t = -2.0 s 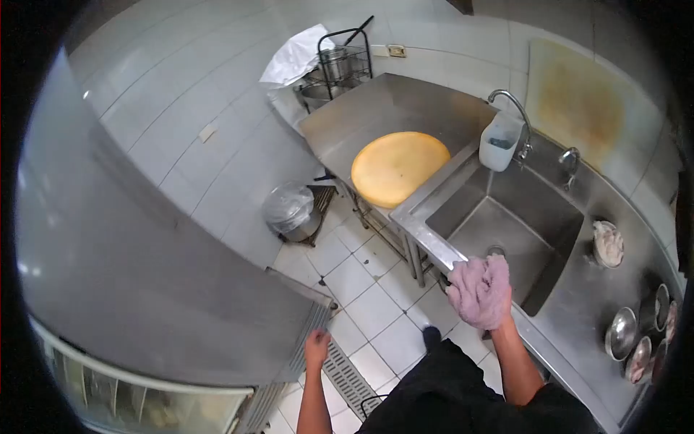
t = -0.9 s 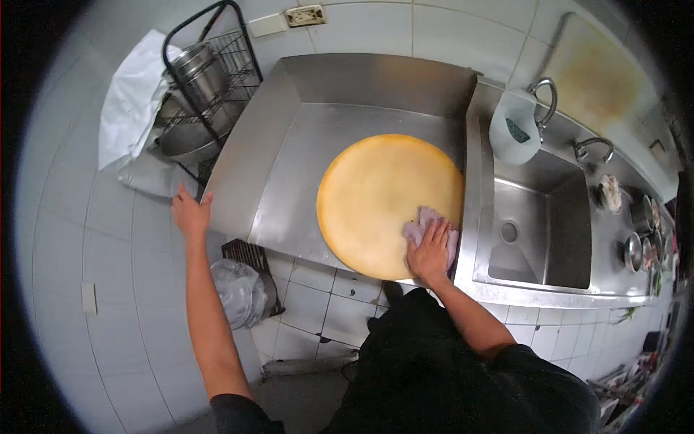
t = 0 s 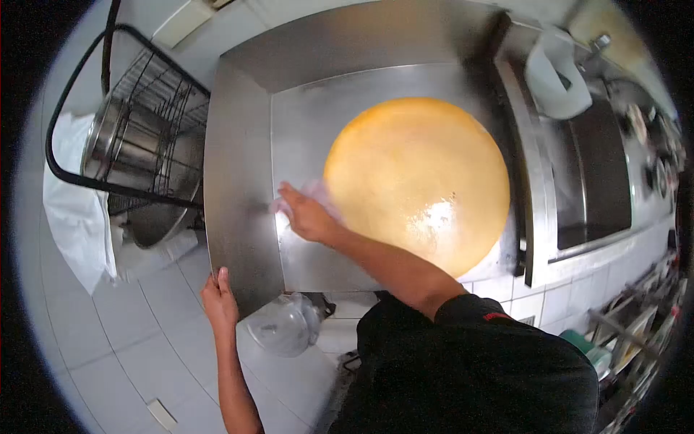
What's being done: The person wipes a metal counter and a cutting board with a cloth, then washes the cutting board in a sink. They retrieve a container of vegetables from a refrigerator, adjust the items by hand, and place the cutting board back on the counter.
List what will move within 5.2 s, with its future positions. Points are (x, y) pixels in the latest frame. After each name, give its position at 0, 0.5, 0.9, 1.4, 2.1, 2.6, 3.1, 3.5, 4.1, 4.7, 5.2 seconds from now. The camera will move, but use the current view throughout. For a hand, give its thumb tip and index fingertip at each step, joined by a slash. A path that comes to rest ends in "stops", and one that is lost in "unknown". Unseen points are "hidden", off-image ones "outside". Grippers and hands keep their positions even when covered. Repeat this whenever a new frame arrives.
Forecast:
pink cloth: (306, 203) (481, 176) (366, 211) (336, 189) (494, 168) (418, 106) (390, 103) (491, 128) (472, 67) (390, 123) (460, 110)
left hand: (221, 268)/(224, 279) (224, 273)/(223, 266) (223, 274)/(221, 267) (227, 275)/(225, 264) (226, 275)/(226, 266) (226, 269)/(225, 263) (227, 271)/(226, 263) (225, 274)/(220, 265) (353, 277)/(332, 267) (369, 265)/(334, 246) (370, 262)/(335, 243)
right hand: (292, 207)/(286, 194) (467, 156)/(490, 137) (339, 232)/(330, 212) (311, 223)/(331, 197) (492, 180)/(503, 167) (384, 93)/(387, 79) (399, 113)/(394, 106) (498, 119)/(503, 109) (483, 43)/(480, 38) (363, 133)/(360, 128) (460, 122)/(453, 109)

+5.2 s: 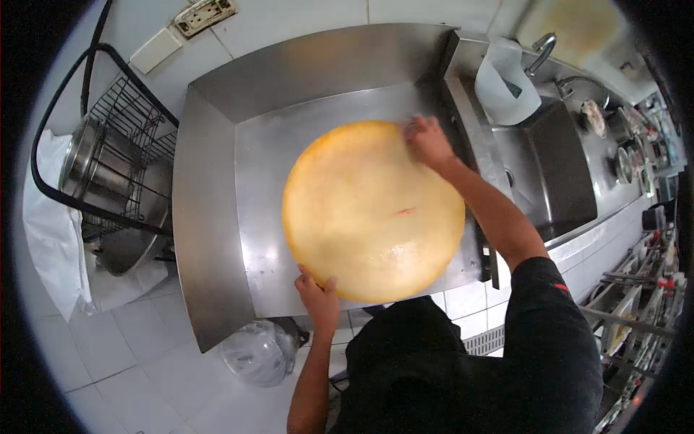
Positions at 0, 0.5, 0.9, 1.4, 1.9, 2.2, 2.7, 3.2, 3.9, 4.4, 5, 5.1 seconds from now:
pink cloth: (413, 129) (440, 132) (395, 100) stops
round yellow cutting board: (373, 212) (371, 213) (373, 212) (365, 216) (333, 241) (344, 255) (459, 266) (552, 236) (538, 195) (532, 172) (539, 164) (541, 161)
blue and green sponge: (513, 89) (513, 89) (513, 89) (513, 89) (513, 89) (513, 89) (513, 89) (513, 89) (513, 89) (513, 89) (568, 125) (547, 152)
left hand: (335, 281)/(299, 265) (332, 280)/(301, 272) (336, 290)/(337, 286) (329, 293)/(329, 293) (316, 313)/(319, 304) (322, 343)/(322, 323) (412, 361)/(415, 333) (562, 267)/(552, 254) (549, 205)/(540, 205) (556, 180)/(545, 173) (555, 177)/(538, 168) (557, 174)/(545, 167)
right hand: (412, 140)/(405, 129) (430, 114)/(437, 109) (440, 167)/(446, 174) (441, 192)/(445, 195) (415, 267)/(414, 260) (425, 267)/(410, 248) (552, 308)/(541, 281) (607, 275)/(596, 268) (594, 140)/(593, 138) (557, 102)/(551, 91) (573, 124)/(559, 114) (550, 152)/(543, 145)

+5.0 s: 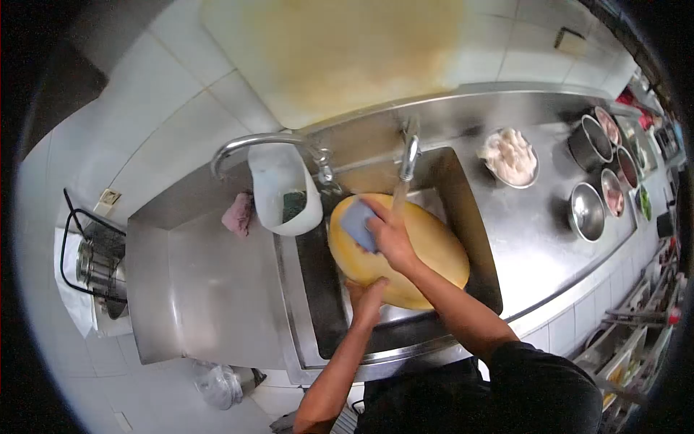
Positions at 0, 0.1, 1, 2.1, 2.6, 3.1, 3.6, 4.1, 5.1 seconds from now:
round yellow cutting board: (401, 252) (400, 249) (376, 256) (388, 264) (386, 264) (384, 267) (389, 260) (387, 260) (354, 268)
blue and green sponge: (360, 224) (379, 248) (386, 277) (392, 276) (371, 274) (321, 242) (414, 227) (417, 254) (417, 259)
left hand: (384, 282)/(365, 269) (384, 279)/(370, 270) (351, 289)/(335, 272) (360, 301)/(343, 284) (358, 299)/(342, 283) (355, 303)/(338, 290) (363, 297)/(347, 290) (357, 290)/(360, 287) (177, 331)/(174, 325)
right hand: (363, 223)/(361, 205) (378, 250)/(384, 235) (390, 291)/(386, 277) (397, 288)/(391, 276) (377, 287)/(368, 278) (330, 251)/(320, 243) (413, 239)/(416, 230) (419, 265)/(414, 252) (214, 225)/(224, 220)

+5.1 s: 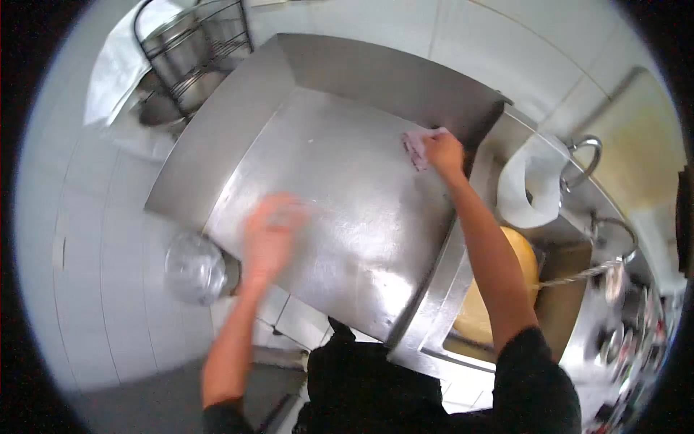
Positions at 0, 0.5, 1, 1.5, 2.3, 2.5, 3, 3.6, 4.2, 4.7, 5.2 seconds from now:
pink cloth: (421, 146) (394, 248) (448, 184) (347, 112) (212, 300) (210, 248) (405, 158) (206, 238) (217, 88) (242, 152) (267, 96)
left hand: (298, 216)/(296, 204) (170, 169)/(169, 165) (171, 169)/(167, 167) (174, 167)/(166, 167) (173, 168)/(170, 164) (172, 167)/(167, 161) (172, 167)/(168, 165) (173, 168)/(166, 165) (171, 164)/(165, 164) stops
right hand: (426, 135)/(432, 139) (368, 259)/(383, 248) (433, 172)/(455, 169) (334, 121)/(337, 102) (214, 301)/(211, 291) (220, 253)/(215, 244) (397, 167)/(393, 152) (212, 245)/(212, 234) (213, 96)/(220, 81) (250, 142)/(249, 134) (261, 103)/(267, 92)

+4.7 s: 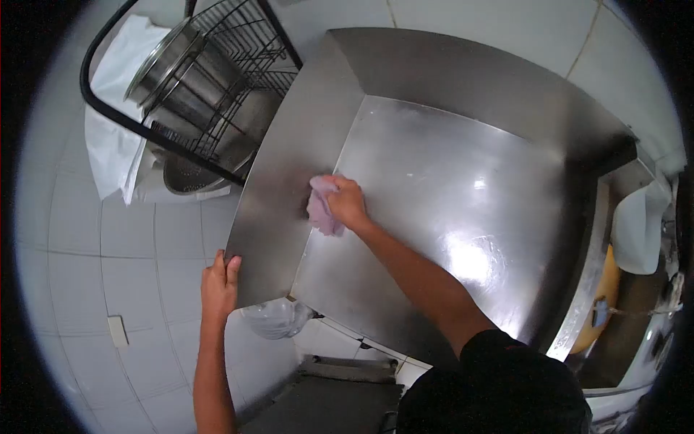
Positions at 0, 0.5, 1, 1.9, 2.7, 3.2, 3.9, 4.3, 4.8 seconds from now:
pink cloth: (323, 205) (342, 123) (392, 109) (371, 290) (359, 256) (330, 179) (559, 179) (336, 372) (451, 145)
right hand: (331, 188)/(325, 175) (333, 132)/(336, 114) (371, 116)/(376, 96) (387, 308)/(373, 302) (362, 277)/(346, 273) (348, 199)/(336, 196) (564, 191)/(567, 185) (337, 384)/(338, 384) (464, 165)/(463, 149)

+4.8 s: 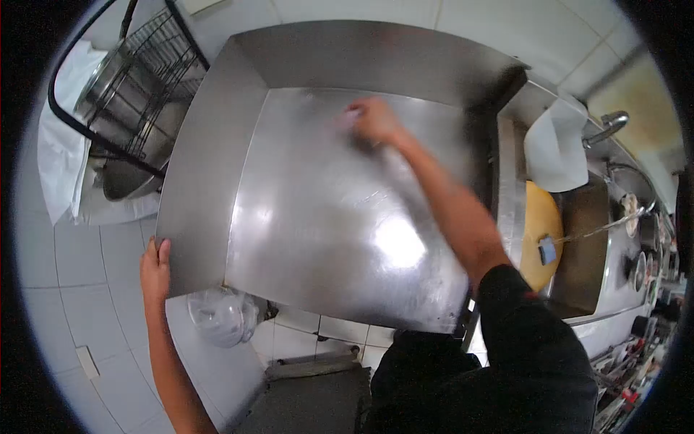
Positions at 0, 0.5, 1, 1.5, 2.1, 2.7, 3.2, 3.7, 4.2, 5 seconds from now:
pink cloth: (350, 119) (286, 353) (329, 193) (451, 188) (334, 339) (532, 227) (546, 144) stops
round yellow cutting board: (539, 235) (539, 235) (539, 235) (539, 235) (539, 235) (539, 235) (539, 235) (537, 236) (515, 237) (517, 237)
blue and green sponge: (547, 250) (547, 250) (547, 250) (547, 250) (547, 250) (547, 250) (547, 250) (556, 216) (504, 272) (524, 268)
left hand: (163, 242)/(155, 237) (165, 241)/(160, 239) (163, 242)/(157, 237) (164, 239)/(155, 234) (163, 237)/(151, 230) (362, 310)/(351, 297) (543, 267)/(537, 261) (540, 231)/(533, 218) (474, 251)/(476, 255) (475, 254)/(478, 255)
right hand: (348, 124)/(347, 111) (288, 354)/(287, 350) (344, 208)/(331, 204) (456, 205)/(449, 194) (341, 360)/(337, 355) (582, 262)/(579, 242) (574, 225)/(570, 221) (545, 228)/(550, 214) (506, 280)/(502, 273) (525, 280)/(521, 272)

